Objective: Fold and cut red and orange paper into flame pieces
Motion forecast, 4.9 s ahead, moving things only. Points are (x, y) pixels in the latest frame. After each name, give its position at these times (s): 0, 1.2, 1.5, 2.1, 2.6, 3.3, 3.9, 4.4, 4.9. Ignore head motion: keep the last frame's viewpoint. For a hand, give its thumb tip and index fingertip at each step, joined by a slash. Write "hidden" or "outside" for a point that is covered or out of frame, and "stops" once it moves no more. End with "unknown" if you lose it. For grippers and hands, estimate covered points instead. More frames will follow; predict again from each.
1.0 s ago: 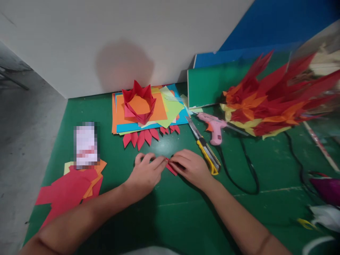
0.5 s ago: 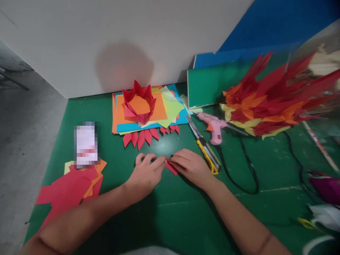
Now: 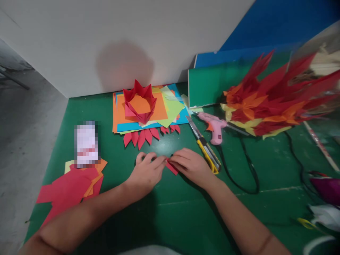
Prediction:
small folded red paper piece: (172, 167) (174, 161) (173, 163) (170, 161) stops
left hand: (161, 165)/(166, 162) (158, 167)/(165, 162) (160, 166)/(166, 162) (158, 165)/(167, 165) (166, 163)/(164, 165) (165, 160)/(164, 163) (162, 162)/(167, 164) (161, 166)/(170, 164) (162, 171)/(171, 174)
right hand: (171, 162)/(169, 162) (181, 156)/(180, 157) (171, 167)/(168, 161) (173, 165)/(169, 166) (171, 160)/(172, 164) (171, 160)/(173, 163) (172, 159)/(170, 162) (171, 159)/(170, 162) (176, 157)/(171, 160)

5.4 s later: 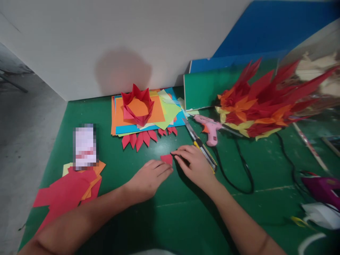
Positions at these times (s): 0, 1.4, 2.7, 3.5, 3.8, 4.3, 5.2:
left hand: (161, 177)/(174, 172) (160, 177)/(172, 171) (158, 176)/(172, 172) (159, 177)/(171, 171) (160, 176)/(171, 171) (161, 178)/(174, 170) (156, 168)/(166, 165)
right hand: (177, 155)/(171, 153) (171, 159)/(169, 161) (174, 162)/(167, 162) (174, 162)/(168, 162) (174, 162)/(169, 162) (178, 158)/(171, 157) (177, 158)/(169, 160)

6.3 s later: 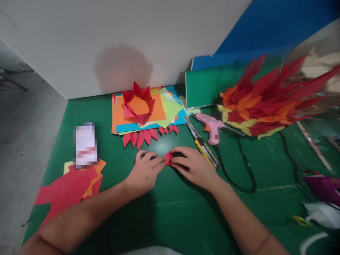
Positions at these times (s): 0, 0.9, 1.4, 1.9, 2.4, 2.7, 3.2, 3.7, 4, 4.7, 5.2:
left hand: (156, 167)/(168, 164) (158, 169)/(168, 164) (157, 169)/(168, 164) (158, 169)/(167, 164) (157, 168)/(166, 159) (164, 168)/(165, 156) (164, 170)/(167, 161) stops
right hand: (173, 163)/(170, 163) (170, 159)/(173, 163) (170, 159)/(173, 162) (172, 158)/(174, 160) (171, 160)/(166, 150) (173, 157)/(169, 157) (171, 156)/(171, 159) (171, 157)/(171, 160) (171, 159)/(169, 161) stops

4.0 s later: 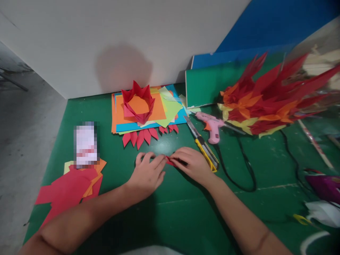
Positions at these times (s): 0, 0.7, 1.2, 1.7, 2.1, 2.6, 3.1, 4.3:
left hand: (163, 169)/(167, 159) (164, 169)/(167, 160) (164, 169)/(167, 159) (164, 168)/(167, 159) (164, 168)/(168, 161) (157, 164)/(165, 163) (156, 165)/(167, 164) (164, 159)/(162, 161)

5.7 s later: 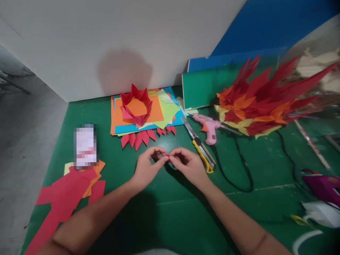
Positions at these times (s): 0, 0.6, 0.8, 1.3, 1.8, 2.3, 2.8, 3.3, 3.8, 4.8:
small folded red paper piece: (168, 157) (167, 163) (167, 163) stops
left hand: (167, 157)/(165, 154) (170, 158)/(164, 159) (169, 159)/(165, 161) (169, 159)/(165, 161) (169, 159)/(165, 162) (166, 156)/(165, 163) (168, 163)/(162, 163) (165, 162)/(163, 161) stops
right hand: (170, 157)/(170, 158) (169, 161)/(171, 165) (168, 161)/(170, 166) (168, 162)/(171, 168) (168, 164)/(171, 170) (168, 164)/(170, 170) (167, 164)/(170, 170) (166, 163)/(169, 169) stops

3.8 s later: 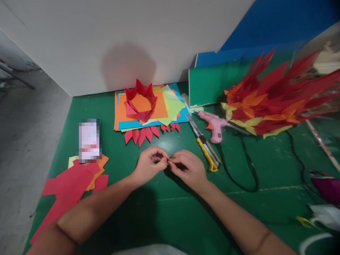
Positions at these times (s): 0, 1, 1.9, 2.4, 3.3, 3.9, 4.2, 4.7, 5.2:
small folded red paper piece: (168, 161) (169, 161) (170, 160) (170, 161) (171, 164) (169, 164) (172, 159) (173, 160) (171, 153)
left hand: (169, 160)/(168, 159) (169, 160)/(167, 159) (172, 157)/(167, 156) (172, 155)/(168, 157) (174, 158)/(168, 160) (173, 157)/(166, 159) (174, 157)/(168, 159) (175, 157)/(168, 161) (172, 154)/(165, 158)
right hand: (170, 161)/(171, 167) (169, 161)/(170, 166) (172, 161)/(174, 165) (172, 160)/(175, 164) (171, 159)/(174, 164) (169, 162)/(172, 166) (172, 157)/(176, 163) (173, 157)/(176, 162) (172, 157)/(174, 158)

